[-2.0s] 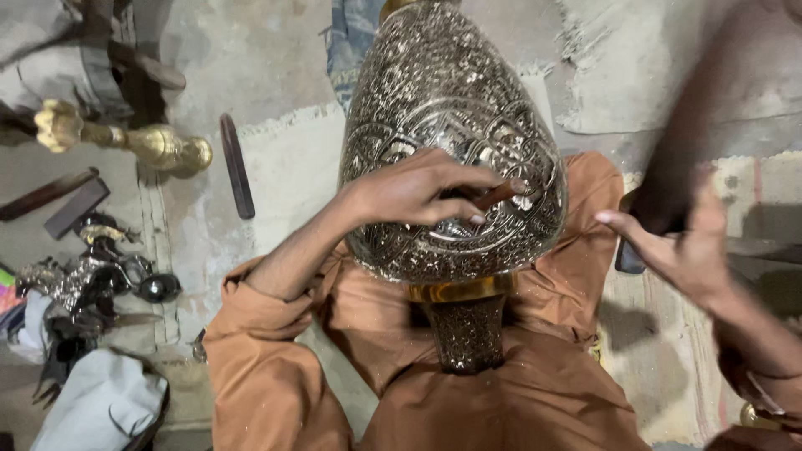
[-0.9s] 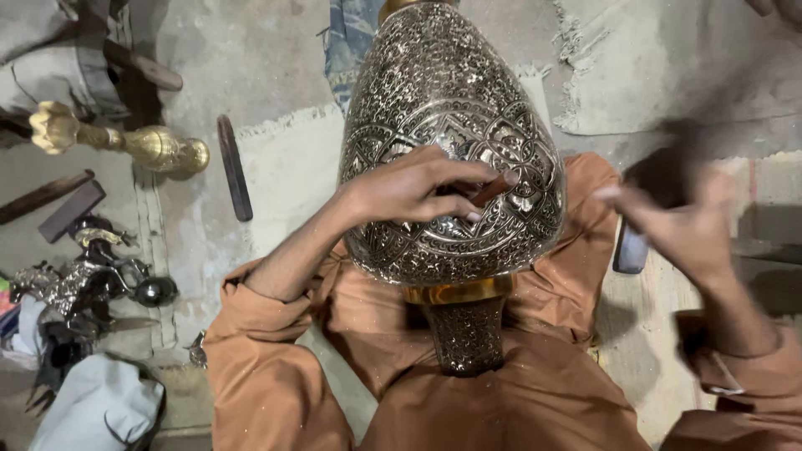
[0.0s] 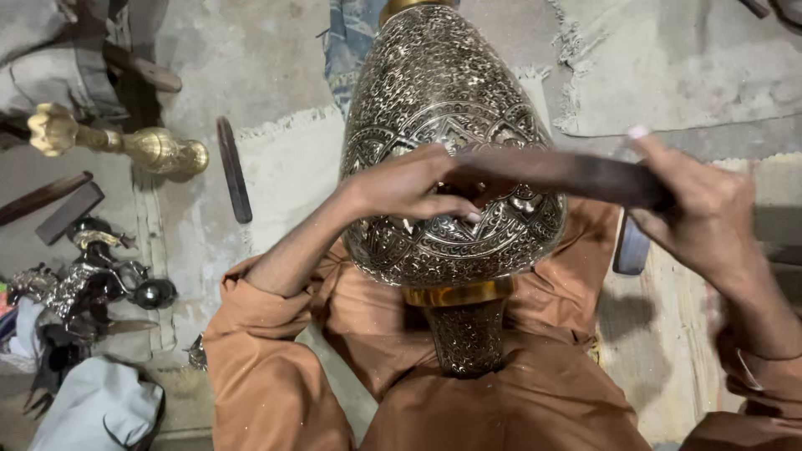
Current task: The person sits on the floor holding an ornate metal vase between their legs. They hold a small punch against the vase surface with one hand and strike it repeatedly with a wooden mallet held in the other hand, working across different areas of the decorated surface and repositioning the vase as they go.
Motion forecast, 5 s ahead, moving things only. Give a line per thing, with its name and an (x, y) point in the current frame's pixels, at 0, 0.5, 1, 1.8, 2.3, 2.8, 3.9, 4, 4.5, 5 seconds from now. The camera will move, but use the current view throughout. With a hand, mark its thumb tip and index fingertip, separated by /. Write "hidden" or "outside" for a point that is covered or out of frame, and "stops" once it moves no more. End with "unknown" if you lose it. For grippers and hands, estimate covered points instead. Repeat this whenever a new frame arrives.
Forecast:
small reddish-brown punch: (494, 193) (494, 191) (473, 175) (480, 181) (480, 186) (477, 188) (351, 215) (428, 216) (477, 211) (468, 203)
flat dark wooden mallet: (570, 174) (587, 176) (743, 96) (667, 97) (558, 157) (607, 176) (699, 123) (739, 130) (614, 158) (700, 101)
left hand: (481, 220)/(488, 208) (469, 218)/(498, 182) (462, 204)/(485, 165) (461, 211)/(487, 176) (464, 217)/(495, 178) (463, 216)/(505, 180) (383, 222)/(379, 210) (443, 231)/(443, 208) (478, 226)/(495, 194) (471, 221)/(479, 186)
right hand: (616, 196)/(630, 148) (623, 212)/(628, 151) (674, 114)/(744, 41) (592, 184)/(631, 152) (608, 188)/(627, 141) (602, 205)/(618, 151) (634, 214)/(673, 179) (652, 215)/(692, 164) (662, 221)/(671, 152) (626, 183)/(664, 122)

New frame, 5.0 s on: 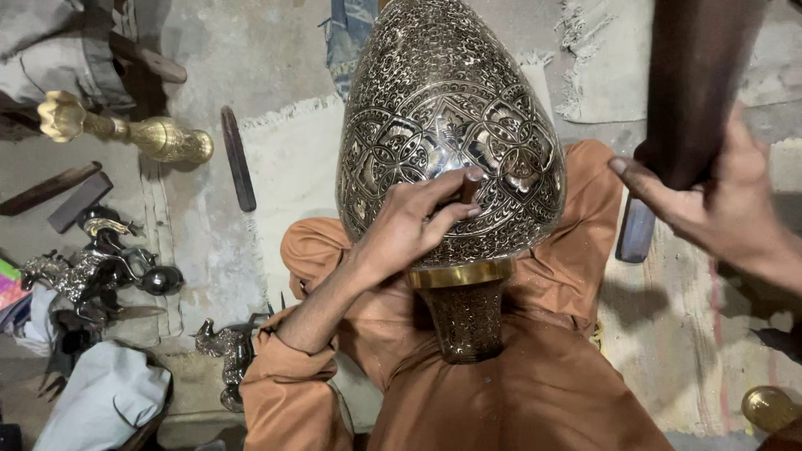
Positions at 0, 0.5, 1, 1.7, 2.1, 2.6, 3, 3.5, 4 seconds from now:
small reddish-brown punch: (467, 189) (475, 188) (479, 187) (485, 188) (487, 192) (441, 184) stops
flat dark wooden mallet: (699, 81) (586, 145) (587, 145) (742, 125) (594, 169) (591, 126) (567, 103) (513, 127) (552, 80)
left hand: (470, 207)/(478, 172) (472, 208)/(481, 180) (476, 208)/(487, 177) (474, 209)/(494, 173) (481, 209)/(498, 177) (450, 208)/(452, 185) (449, 201)/(451, 178) stops
right hand: (625, 167)/(663, 105) (642, 184)/(643, 128) (661, 180)/(674, 163) (664, 166)/(713, 115) (644, 201)/(634, 153) (663, 169)/(663, 97) (650, 132)/(628, 75) (609, 143)/(570, 86) (592, 143)/(568, 74)

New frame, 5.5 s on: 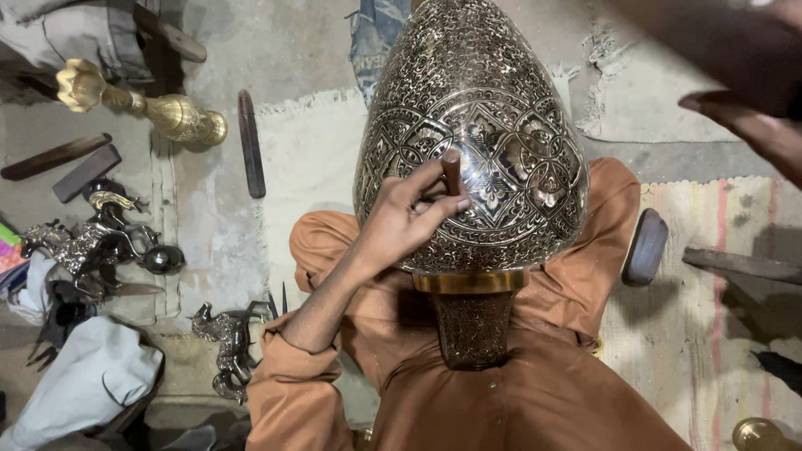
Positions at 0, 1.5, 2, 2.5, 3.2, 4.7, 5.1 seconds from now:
small reddish-brown punch: (452, 175) (452, 181) (459, 182) (463, 184) (468, 185) (479, 187) (476, 193)
flat dark wooden mallet: (721, 44) (555, 99) (543, 135) (583, 144) (601, 145) (783, 127) (707, 111)
left hand: (463, 200)/(464, 171) (458, 206)/(465, 171) (464, 208)/(470, 173) (464, 204)/(476, 165) (464, 204)/(480, 176) (464, 208)/(491, 178) (466, 212)/(495, 180)
right hand: (686, 115)/(723, 44) (660, 139)/(654, 119) (646, 144)/(633, 104) (622, 154)/(617, 120) (620, 165)/(632, 136) (705, 141)/(765, 92) (674, 134)/(679, 115)

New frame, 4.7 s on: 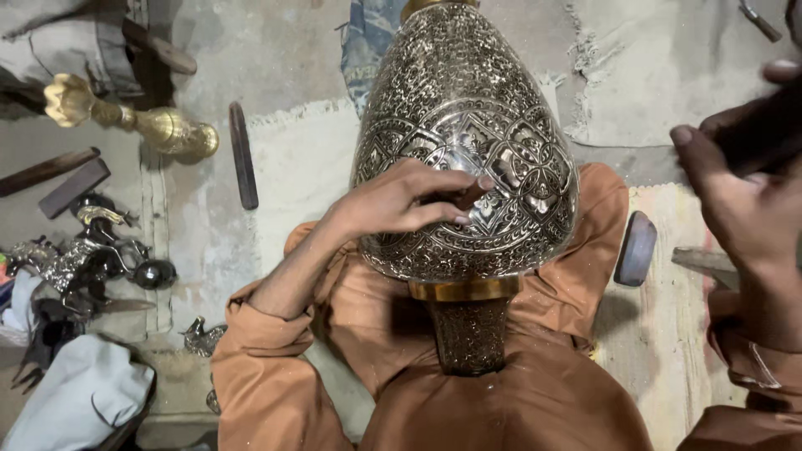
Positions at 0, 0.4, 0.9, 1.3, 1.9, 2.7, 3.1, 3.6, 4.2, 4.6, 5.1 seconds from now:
small reddish-brown punch: (472, 194) (469, 200) (473, 195) (472, 194) (472, 197) (435, 170) (425, 175) (427, 173) (430, 175) (430, 177) (286, 173)
flat dark wooden mallet: (762, 132) (690, 116) (645, 156) (577, 149) (633, 157) (568, 125) (688, 23) (567, 41) (485, 92) (481, 89) (662, 113)
left hand: (458, 215)/(484, 185) (461, 219)/(488, 187) (466, 217)/(489, 189) (463, 215)/(485, 191) (462, 210)/(488, 186) (453, 190)/(447, 173) (444, 189)/(439, 181) (445, 192)/(442, 183) (446, 195)/(442, 186) (445, 199)/(445, 188) (310, 179)/(298, 170)
right hand: (689, 146)/(743, 98) (659, 139)/(663, 120) (637, 183)/(643, 145) (644, 164)/(655, 122) (635, 181)/(643, 149) (671, 150)/(651, 99) (621, 61)/(642, 33) (559, 98)/(547, 12) (584, 104)/(544, 55) (602, 126)/(565, 60) (626, 191)/(647, 178)

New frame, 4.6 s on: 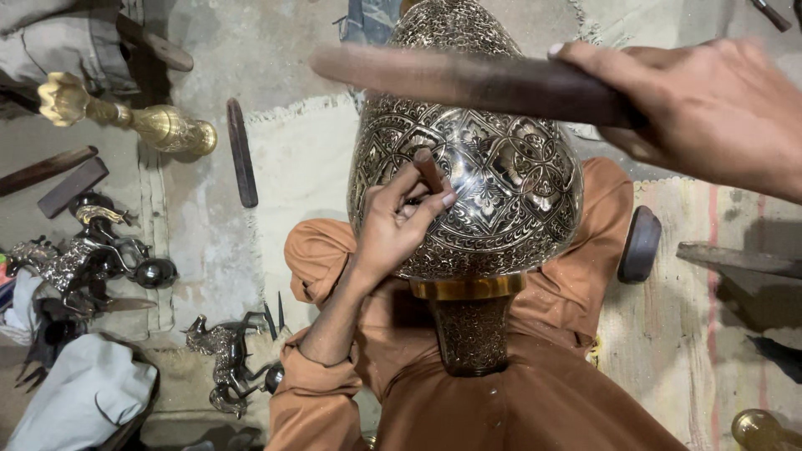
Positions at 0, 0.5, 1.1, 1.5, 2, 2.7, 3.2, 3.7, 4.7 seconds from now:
small reddish-brown punch: (431, 173) (285, 170) (315, 157) hidden hidden hidden (284, 186) (253, 220) (533, 156)
flat dark wooden mallet: (482, 83) (667, 106) (605, 145) (560, 111) (552, 104) (541, 95) (614, 136) (639, 196) (648, 221)
left hand: (446, 196)/(446, 184) (310, 176)/(297, 167) (317, 126)/(334, 141) (341, 112)/(367, 113) (342, 119)/(385, 113) (351, 111)/(397, 110) (305, 170)/(283, 169) (277, 224)/(262, 219) (516, 191)/(537, 158)
right hand: (606, 120)/(568, 52) (630, 185)/(652, 172) (582, 151)/(567, 147) (560, 129)/(535, 131) (554, 133)/(536, 144) (553, 125)/(530, 139) (597, 179)/(599, 153) (613, 241)/(622, 218) (605, 287)/(610, 264)

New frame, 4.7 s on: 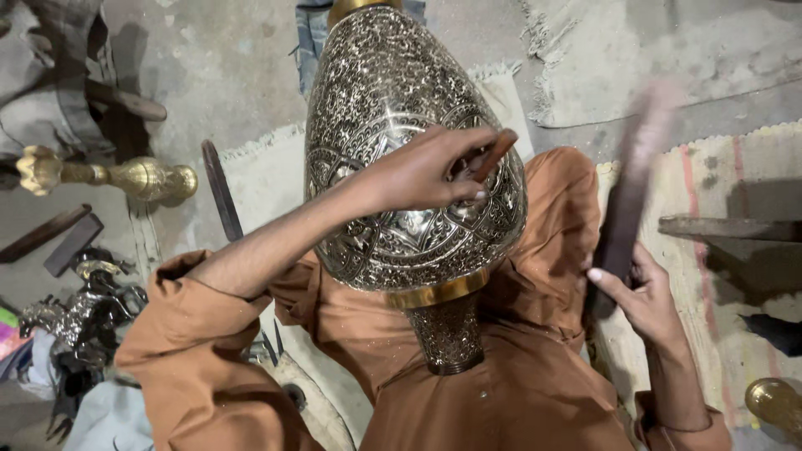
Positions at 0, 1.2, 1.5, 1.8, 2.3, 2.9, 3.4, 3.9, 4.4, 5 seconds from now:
small reddish-brown punch: (494, 155) (501, 169) (500, 171) (500, 174) (502, 170) (496, 175) (498, 174) (502, 175) (518, 150) (501, 154)
flat dark wooden mallet: (629, 200) (701, 159) (656, 161) (574, 175) (645, 137) (693, 143) (697, 148) (575, 179) (619, 167) (591, 156)
left hand: (482, 192)/(498, 157) (483, 209)/(517, 167) (485, 208)/(519, 168) (478, 209)/(507, 175) (484, 205)/(514, 169) (478, 209)/(511, 175) (477, 207)/(510, 174) (479, 206)/(496, 186) (503, 190)/(539, 145) (489, 188)/(503, 164)
right hand: (596, 273)/(599, 248) (624, 215)/(696, 178) (608, 228)/(659, 183) (596, 232)/(615, 183) (639, 208)/(700, 160) (619, 203)/(690, 163) (613, 202)/(708, 158) (587, 222)/(605, 183) (608, 237)/(654, 186) (637, 205)/(656, 160)

